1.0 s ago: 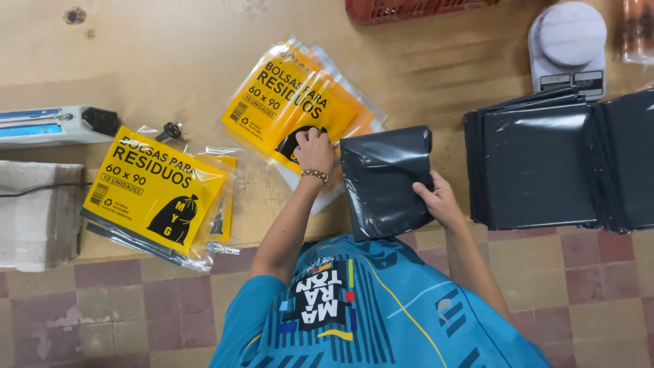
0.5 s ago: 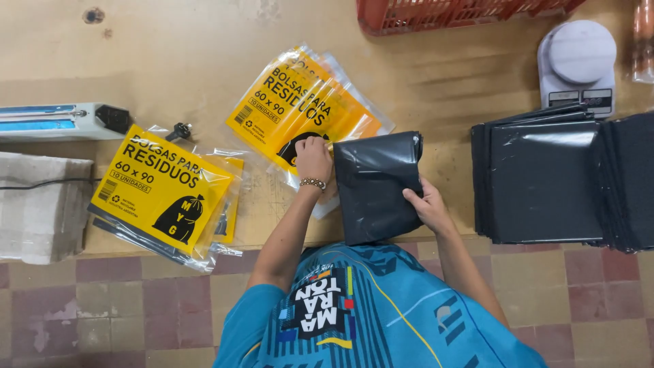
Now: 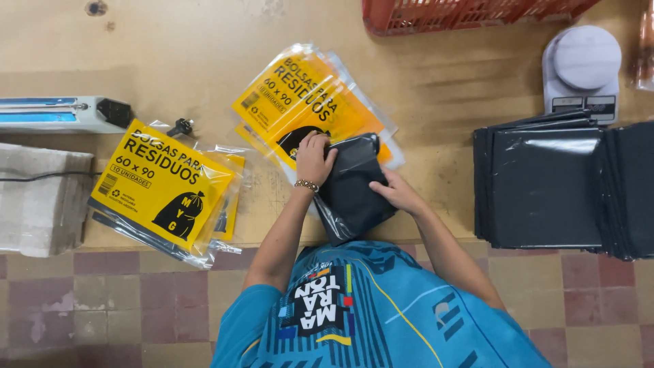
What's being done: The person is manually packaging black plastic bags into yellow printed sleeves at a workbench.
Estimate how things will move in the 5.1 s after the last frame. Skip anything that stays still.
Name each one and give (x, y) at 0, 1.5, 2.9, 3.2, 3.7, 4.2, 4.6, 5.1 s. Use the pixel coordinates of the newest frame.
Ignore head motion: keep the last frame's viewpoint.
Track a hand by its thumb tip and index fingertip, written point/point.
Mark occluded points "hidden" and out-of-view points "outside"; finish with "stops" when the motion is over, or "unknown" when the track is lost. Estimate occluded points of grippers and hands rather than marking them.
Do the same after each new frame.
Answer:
yellow printed sleeve: (296, 110) (348, 155) (150, 191) stops
folded black plastic bags: (546, 188) (546, 188) (543, 184) (523, 185) (397, 201) (405, 208) (417, 188) (410, 196)
yellow printed sleeve: hidden (274, 137) (309, 117) (304, 110) (299, 114) (307, 118) (318, 122) (321, 117)
left hand: (335, 148)/(328, 143) (323, 213)/(314, 187) (347, 183)/(344, 155) (335, 167)/(331, 149) (345, 156)/(333, 145) (340, 151)/(341, 155) (355, 158)/(352, 163) (352, 156)/(348, 158)
right hand: (369, 181)/(363, 166) (331, 228)/(340, 235) (495, 188)/(503, 182) (472, 190)/(470, 187) (420, 203)/(438, 179) (427, 208)/(433, 192) (447, 192)/(451, 184) (435, 198)/(438, 190)

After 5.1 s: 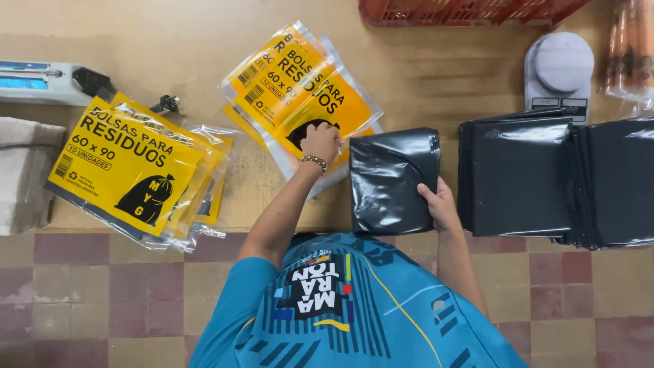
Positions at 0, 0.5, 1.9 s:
folded black plastic bags: (394, 181) (391, 179) (366, 172)
yellow printed sleeve: (310, 100) (306, 103) (293, 103)
left hand: (339, 141)/(334, 143) (332, 139)/(332, 141) (305, 135)/(302, 128)
right hand: (418, 184)/(421, 176) (415, 183)/(418, 174) (389, 170)/(387, 158)

